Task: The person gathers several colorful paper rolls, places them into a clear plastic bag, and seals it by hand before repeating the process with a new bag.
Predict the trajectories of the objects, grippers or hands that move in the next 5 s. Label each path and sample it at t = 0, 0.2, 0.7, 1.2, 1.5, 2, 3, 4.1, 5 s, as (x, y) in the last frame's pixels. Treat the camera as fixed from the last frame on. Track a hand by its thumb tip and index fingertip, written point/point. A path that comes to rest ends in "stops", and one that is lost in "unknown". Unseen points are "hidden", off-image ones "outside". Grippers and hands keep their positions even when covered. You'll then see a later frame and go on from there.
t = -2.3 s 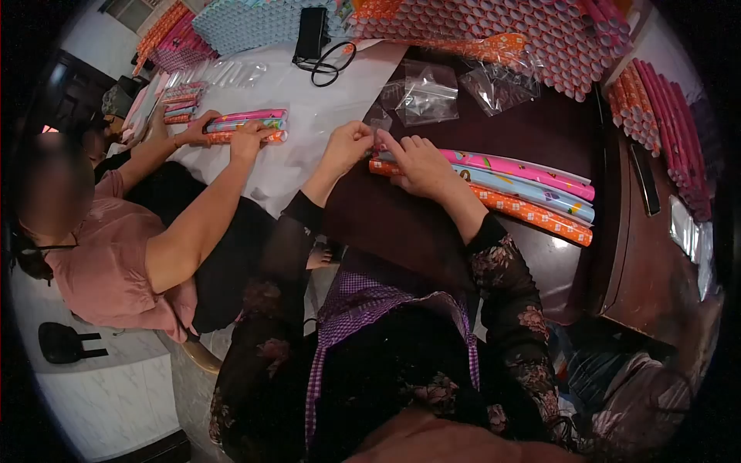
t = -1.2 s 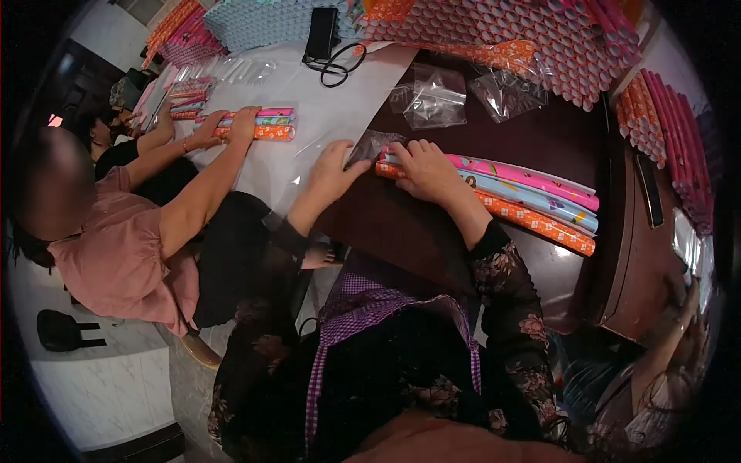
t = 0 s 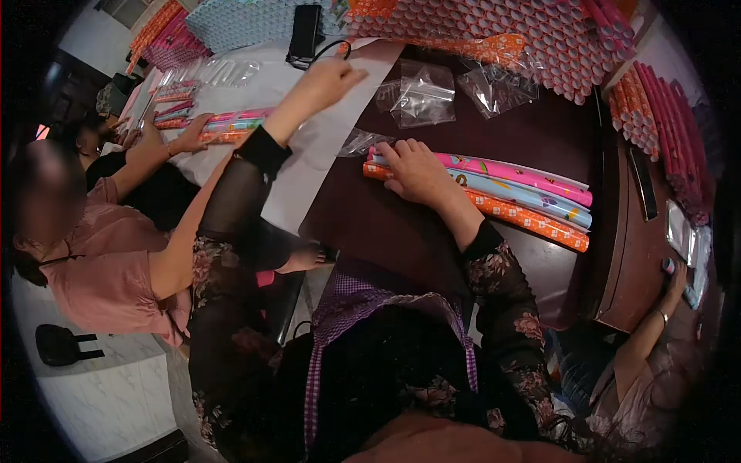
long clear plastic bag: (328, 133) (319, 126) (318, 128) (311, 121) (308, 118) (313, 109) (324, 114) (323, 117) (319, 113)
left hand: (360, 73)/(343, 75) (385, 126)/(359, 130) (357, 131)/(360, 141) (351, 123)/(347, 130) (359, 132)/(360, 140) (359, 139)/(353, 132) (353, 133)/(346, 131) (364, 157)/(360, 161) (375, 153)/(367, 156)
right hand: (391, 181)/(384, 145) (391, 179)/(384, 145) (392, 178)/(384, 147) (390, 177)/(383, 147) (392, 178)/(383, 147) (393, 176)/(383, 145) (392, 176)/(387, 143) (394, 180)/(385, 152) (392, 165)/(386, 143)

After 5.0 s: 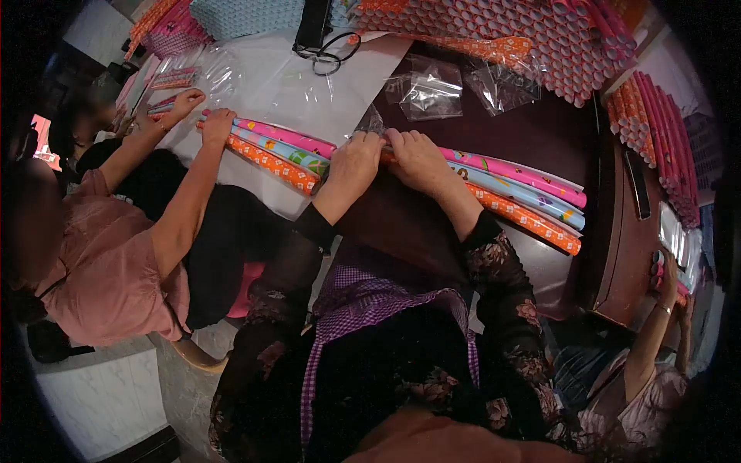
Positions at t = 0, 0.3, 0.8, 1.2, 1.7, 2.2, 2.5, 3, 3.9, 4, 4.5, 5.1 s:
bundle of colorful paper rolls: (485, 183) (485, 181) (480, 177) (475, 177) (464, 179) (458, 186) (453, 183) (466, 187) (464, 189) (472, 193) stops
long clear plastic bag: (326, 102) (326, 107) (310, 114) (313, 109) (314, 118) (327, 122) (337, 123) (349, 112) (348, 112) (356, 110) (364, 119) (354, 126)
left hand: (381, 144)/(372, 146) (382, 166)/(376, 162) (369, 157)/(379, 117) (378, 163)/(384, 135) (384, 171)/(387, 139) (397, 191)/(409, 139) (419, 198)/(431, 145) (386, 173)/(393, 132) (409, 156)/(402, 107) (365, 117)/(348, 82) (299, 87)/(299, 89) (382, 150)/(391, 124)
right hand: (396, 156)/(391, 134) (394, 158)/(394, 120) (393, 160)/(392, 116) (385, 158)/(387, 116) (464, 198)/(469, 154) (448, 205)/(455, 165) (439, 193)/(447, 156) (446, 202)/(458, 166) (449, 201)/(460, 168) (456, 207)/(468, 173) stops

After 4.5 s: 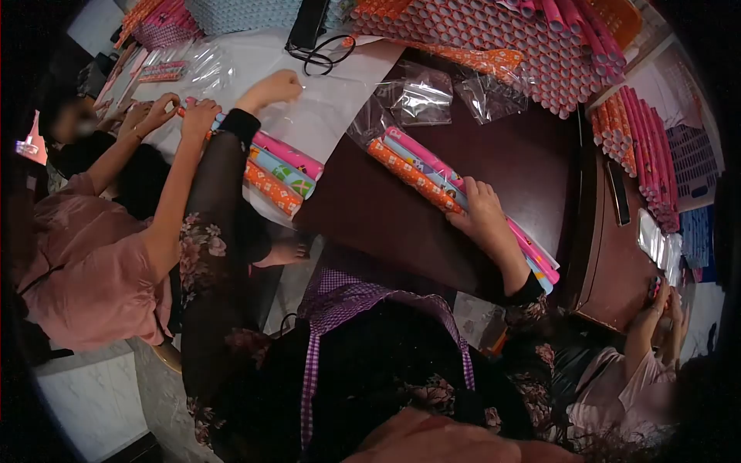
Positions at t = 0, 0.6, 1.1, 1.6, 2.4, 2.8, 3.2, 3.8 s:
bundle of colorful paper rolls: (470, 203) (471, 198) (467, 198) (472, 199) (472, 201) (462, 197) (461, 199) (432, 179)
long clear plastic bag: (358, 124) (354, 128) (352, 130) (359, 133) (375, 142) (372, 140) (382, 146) (376, 149)
left hand: (295, 87)/(294, 89) (381, 154)/(392, 128) (351, 154)/(354, 136) (368, 160)/(371, 147) (397, 190)/(423, 142) (412, 198)/(428, 150) (417, 204)/(431, 155) (422, 209)/(432, 158)
right hand: (453, 215)/(465, 180) (453, 211)/(464, 175) (453, 211)/(463, 173) (452, 211)/(464, 171) (452, 209)/(464, 171) (460, 223)/(473, 173) (489, 243)/(504, 201) (458, 221)/(471, 181)

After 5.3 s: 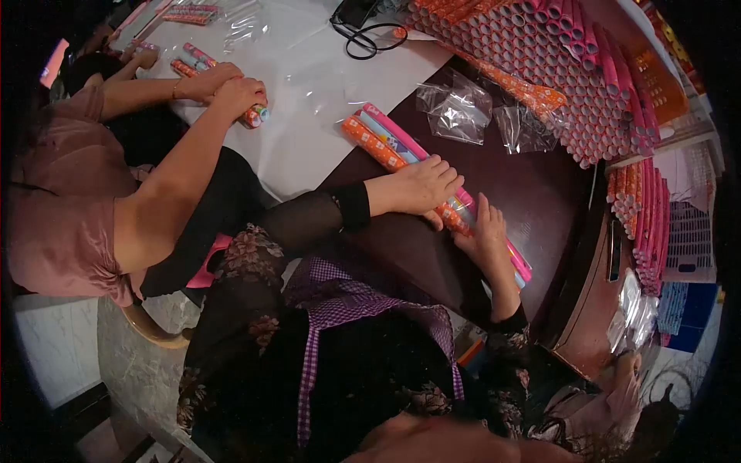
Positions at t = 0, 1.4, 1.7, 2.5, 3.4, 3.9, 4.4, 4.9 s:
bundle of colorful paper rolls: (443, 192) (429, 186) (422, 177) (421, 198) (409, 180) (421, 187) (430, 190) (432, 190)
long clear plastic bag: (401, 153) (395, 152) (393, 152) (402, 181) (387, 164) (404, 171) (419, 179) (426, 183)
left hand: (436, 227)/(459, 177) (437, 234)/(460, 182) (445, 235)/(470, 184) (409, 231)/(434, 174) (419, 225)/(441, 172) (414, 223)/(443, 175) (419, 223)/(449, 175) (417, 222)/(451, 171)
right hand: (459, 235)/(483, 193) (469, 255)/(492, 209) (457, 236)/(481, 190) (469, 274)/(489, 227) (453, 238)/(468, 192) (502, 238)/(503, 225) (474, 220)/(471, 213) (486, 230)/(484, 224)

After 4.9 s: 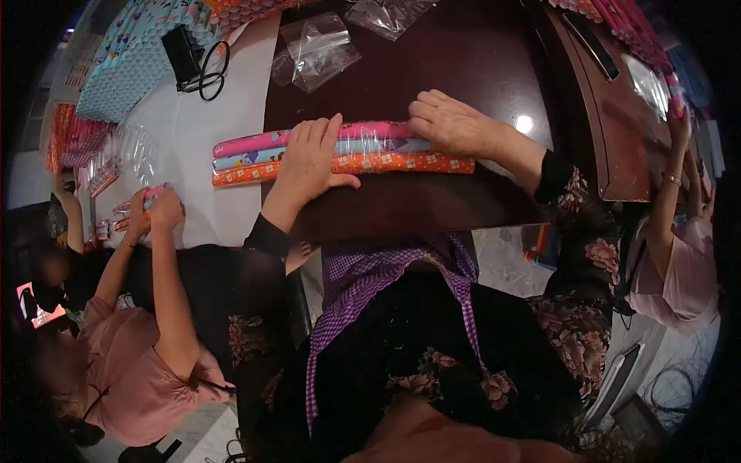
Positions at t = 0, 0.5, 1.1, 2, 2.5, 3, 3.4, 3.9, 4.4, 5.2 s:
bundle of colorful paper rolls: (340, 147) (337, 147) (320, 150) (334, 149) (315, 157) (313, 157) (308, 157) stops
long clear plastic bag: (326, 148) (332, 147) (321, 150) (345, 149) (327, 155) (329, 153) (328, 153) (321, 155) (328, 152) (323, 155)
left hand: (356, 183)/(339, 116) (355, 182)/(338, 117) (353, 181)/(331, 116) (354, 181)/(333, 114) (350, 183)/(325, 124) stops
right hand: (424, 136)/(418, 130) (442, 140)/(447, 146) (419, 137)/(423, 144) (528, 142)/(528, 151) (503, 149)/(488, 147) (484, 137)/(476, 135) (469, 127)/(471, 137) (459, 124)/(465, 130) (481, 145)/(482, 151) (472, 142)/(481, 148)

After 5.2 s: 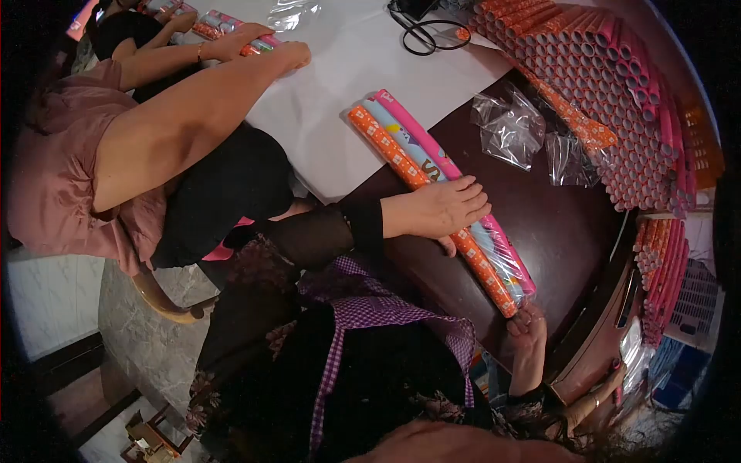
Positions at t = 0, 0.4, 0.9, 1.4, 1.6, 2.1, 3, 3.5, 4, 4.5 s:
bundle of colorful paper rolls: (448, 203) (448, 204) (447, 203) (444, 203) (452, 210) (466, 222) (450, 207) (450, 206) (452, 209) (462, 216)
long clear plastic bag: (452, 207) (452, 208) (450, 207) (448, 206) (453, 213) (468, 226) (452, 210) (452, 208) (452, 210) (464, 219)
right hand: (529, 300)/(529, 308) (521, 314)/(517, 317) (512, 312)/(512, 323) (517, 306)/(516, 315) (517, 307)/(514, 318) (519, 317)/(511, 315) (520, 303)/(516, 308) (529, 295)/(523, 295) (528, 292)/(520, 295) (517, 303)/(512, 308)

